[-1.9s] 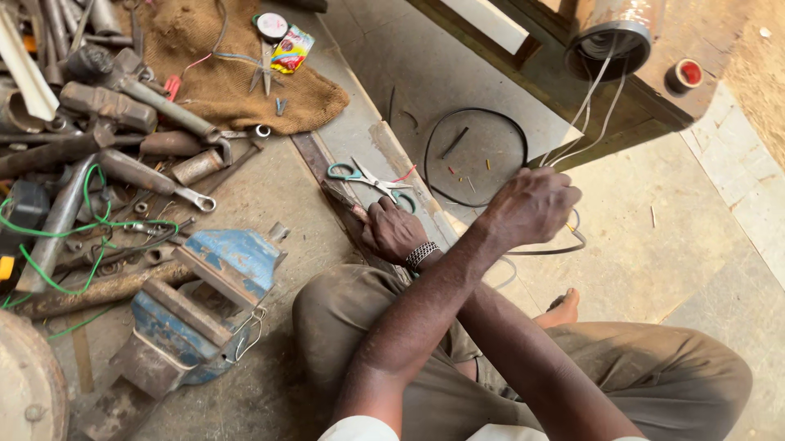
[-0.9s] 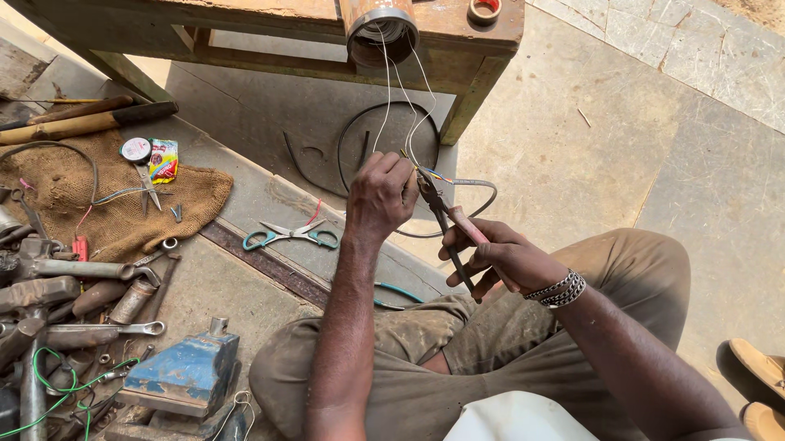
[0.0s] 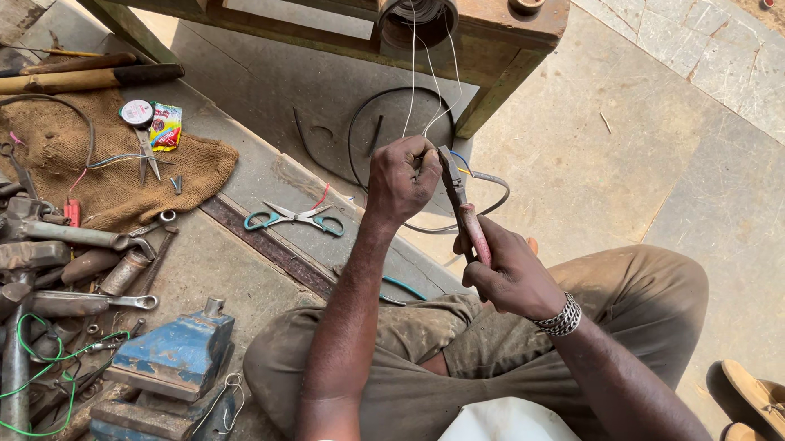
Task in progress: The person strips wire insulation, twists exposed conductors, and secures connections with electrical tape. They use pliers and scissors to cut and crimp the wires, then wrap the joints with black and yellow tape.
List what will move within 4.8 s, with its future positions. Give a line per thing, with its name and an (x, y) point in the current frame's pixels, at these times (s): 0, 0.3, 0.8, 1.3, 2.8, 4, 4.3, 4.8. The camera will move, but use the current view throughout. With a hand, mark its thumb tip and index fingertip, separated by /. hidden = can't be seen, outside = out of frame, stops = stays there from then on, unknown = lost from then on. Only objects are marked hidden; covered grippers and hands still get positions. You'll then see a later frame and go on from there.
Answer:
pliers with pink handle: (461, 206) (457, 158) (480, 214) (490, 209) (480, 214) (482, 210) (486, 207) (461, 151)
white wires spliced to black cable: (426, 135) (438, 128) (431, 123) (426, 127) (433, 130) (431, 119) (429, 119) (442, 118)
left hand: (434, 150)/(428, 162) (445, 152)/(444, 169) (442, 152)/(433, 156) (447, 166)/(434, 171) (445, 164)/(431, 172) (449, 153)/(437, 160) (448, 157)/(437, 169) (453, 140)/(458, 153)
right hand: (472, 271)/(464, 253) (416, 161)/(426, 145) (494, 272)/(468, 244) (527, 250)/(510, 246) (507, 278)/(497, 268) (497, 269)/(470, 241) (510, 261)/(486, 245) (419, 148)/(431, 145)

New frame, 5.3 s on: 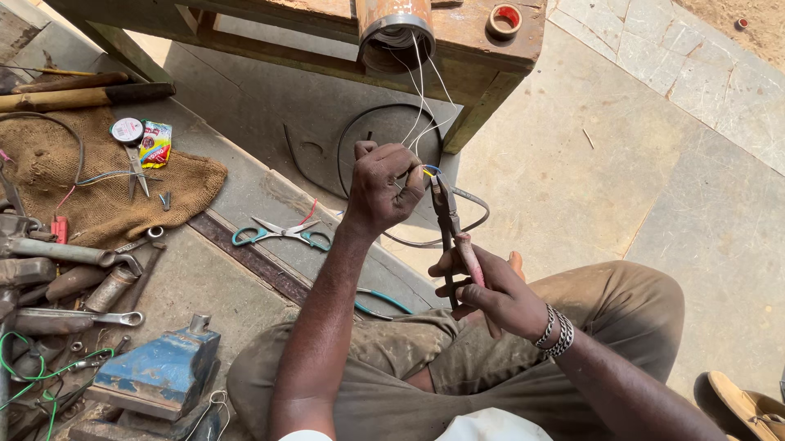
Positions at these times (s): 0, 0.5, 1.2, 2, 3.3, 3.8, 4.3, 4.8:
pliers with pink handle: (453, 233) (457, 228) (501, 221) (473, 223) (405, 247) (396, 218) (401, 247) (397, 210)
white wires spliced to black cable: (417, 142) (413, 141) (427, 173) (375, 218) (325, 220) (342, 199) (336, 215) (383, 204)
left hand: (420, 167)/(413, 178) (423, 176)/(413, 185) (418, 212)/(423, 203) (356, 229)/(370, 221) (347, 247)/(347, 248) (340, 222)/(347, 224) (353, 233)/(350, 228) (368, 226)/(372, 236)
right hand: (460, 287)/(440, 254) (473, 287)/(471, 273) (499, 269)/(484, 252) (480, 278)/(465, 266) (445, 297)/(442, 290) (421, 252)/(398, 239) (431, 295)/(411, 271) (399, 204)/(394, 195)

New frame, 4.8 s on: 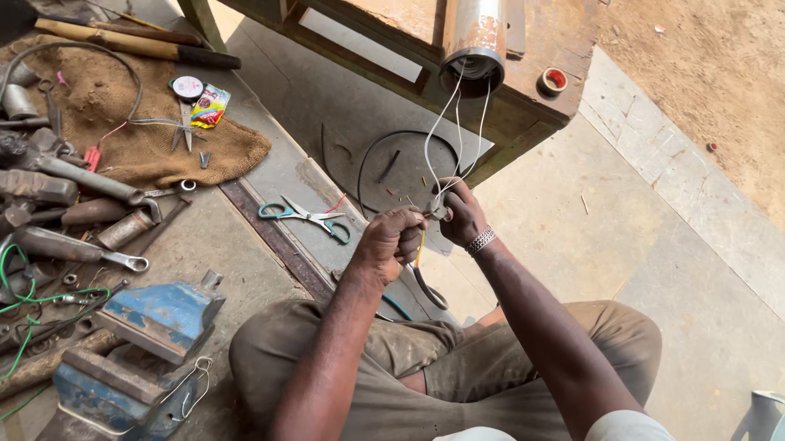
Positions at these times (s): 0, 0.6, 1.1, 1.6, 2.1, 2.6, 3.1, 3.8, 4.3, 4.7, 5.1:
pliers with pink handle: (437, 211) (446, 225) (447, 204) (457, 221) (449, 224) (453, 191) (456, 220) (456, 184) (458, 222) (458, 221) (452, 187)
white wires spliced to black cable: (434, 198) (414, 169) (436, 183) (420, 171) (414, 167) (422, 163) (423, 167) (438, 165) (424, 169) stops
left hand: (414, 216)/(417, 224) (423, 190)/(420, 189) (429, 205)/(430, 214) (419, 184)/(419, 182) (428, 192)/(423, 194) (413, 169)/(417, 177) (436, 188)/(432, 187) (427, 178)/(433, 185) (435, 191)/(434, 187) (436, 194)/(435, 199) (423, 187)/(427, 196)
right hand: (439, 206)/(438, 196) (457, 279)/(440, 248) (441, 192)/(444, 187) (453, 260)/(449, 244) (450, 258)/(459, 265) (452, 218)/(451, 199) (452, 252)/(450, 250) (454, 190)/(458, 177) (453, 253)/(452, 252) (455, 251)/(469, 259) (454, 199)/(453, 184)

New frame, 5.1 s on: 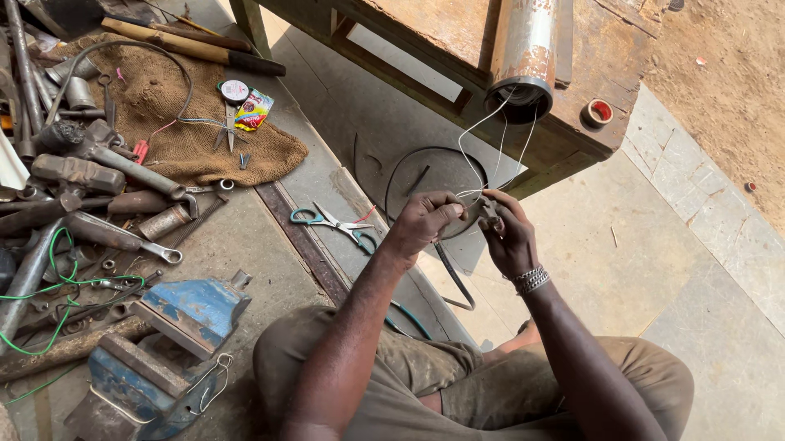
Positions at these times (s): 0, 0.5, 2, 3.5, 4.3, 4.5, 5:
pliers with pink handle: (488, 212) (407, 309) (319, 273) stops
white wires spliced to black cable: (467, 195) (459, 201) (467, 208) (424, 206) (468, 217) (480, 212) (471, 210)
black electrical tape roll with red core: (597, 113) (597, 113) (606, 118) (469, 246) (475, 255) (479, 257) (506, 245)
left hand: (460, 209)/(463, 219) (469, 220)/(461, 216) (459, 224)/(470, 227) (419, 237)/(418, 231) (470, 244)/(469, 238) (480, 236)/(476, 236) (470, 229)/(475, 231)
right hand: (487, 223)/(488, 208) (413, 327)/(413, 310) (603, 89)/(603, 91) (480, 263)/(486, 259) (484, 269)/(493, 254) (484, 268)/(497, 260) (524, 252)/(511, 253)

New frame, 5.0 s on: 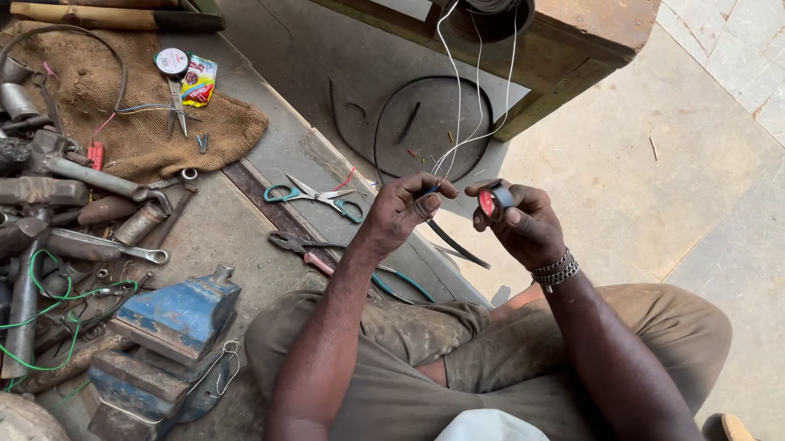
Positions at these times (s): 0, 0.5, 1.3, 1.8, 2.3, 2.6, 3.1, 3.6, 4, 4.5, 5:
white wires spliced to black cable: (442, 172) (414, 166) (399, 167) (389, 171) (397, 167) (400, 169) (394, 170) (398, 167) (395, 166) (385, 166) (385, 169)
black electrical tape roll with red core: (494, 202) (545, 85) (401, 179) (397, 181) (397, 184) (397, 189) (390, 193) (395, 198) (411, 196) (399, 198) (367, 164)
left hand: (439, 198)/(451, 195) (399, 195)/(412, 189) (377, 182)/(390, 171) (381, 184)/(379, 162) (383, 179)/(384, 169) (383, 178)/(387, 178) (383, 179)/(385, 182) (391, 178)/(391, 175) (391, 184)/(389, 181) (394, 185)/(387, 184) (375, 186)/(367, 162)
right hand: (507, 217)/(494, 218) (592, 75)/(531, 63) (402, 195)/(399, 187) (403, 197)/(400, 185) (399, 203)/(397, 189) (398, 208)/(396, 196) (392, 213)/(391, 199) (399, 215)/(400, 203) (414, 203)/(414, 193) (404, 217)/(437, 171) (390, 156)/(407, 132)

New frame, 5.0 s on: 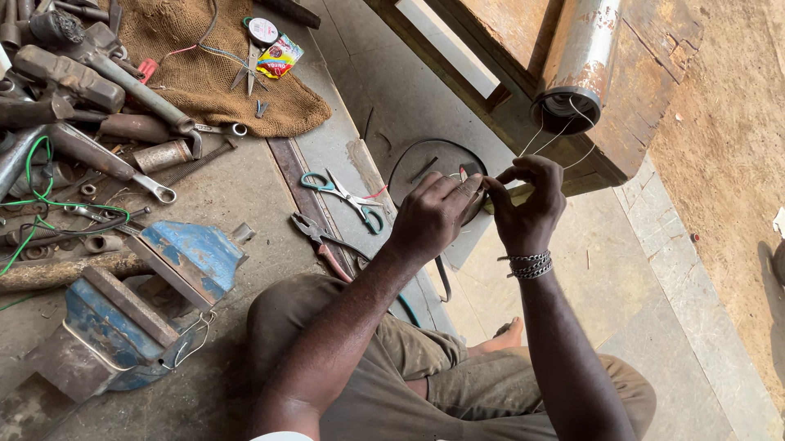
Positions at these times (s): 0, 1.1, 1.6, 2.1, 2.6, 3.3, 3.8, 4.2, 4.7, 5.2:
white wires spliced to black cable: (482, 186) (472, 184) (471, 194) (462, 175) (457, 173) (460, 175) (459, 176) (461, 190) (461, 173) (465, 198)
black electrical tape roll with red core: (471, 178) (475, 197) (478, 221) (478, 166) (489, 195) (485, 164) (487, 194) (480, 200) (489, 191) (479, 205)
left hand: (470, 196)/(471, 176) (466, 200)/(469, 192) (464, 205)/(472, 203) (467, 199)/(465, 196) (463, 191)/(459, 186) (463, 196)/(462, 190) (460, 185)/(453, 183) (462, 191)/(464, 191) (469, 192)/(468, 181) (467, 192)/(471, 196)
right hand: (486, 179)/(516, 165) (474, 177)/(495, 159) (483, 219)/(485, 205) (476, 183)/(480, 147) (470, 183)/(466, 172) (484, 180)/(510, 126) (464, 184)/(463, 157) (470, 209)/(481, 183) (469, 165)/(474, 175) (479, 220)/(481, 200)

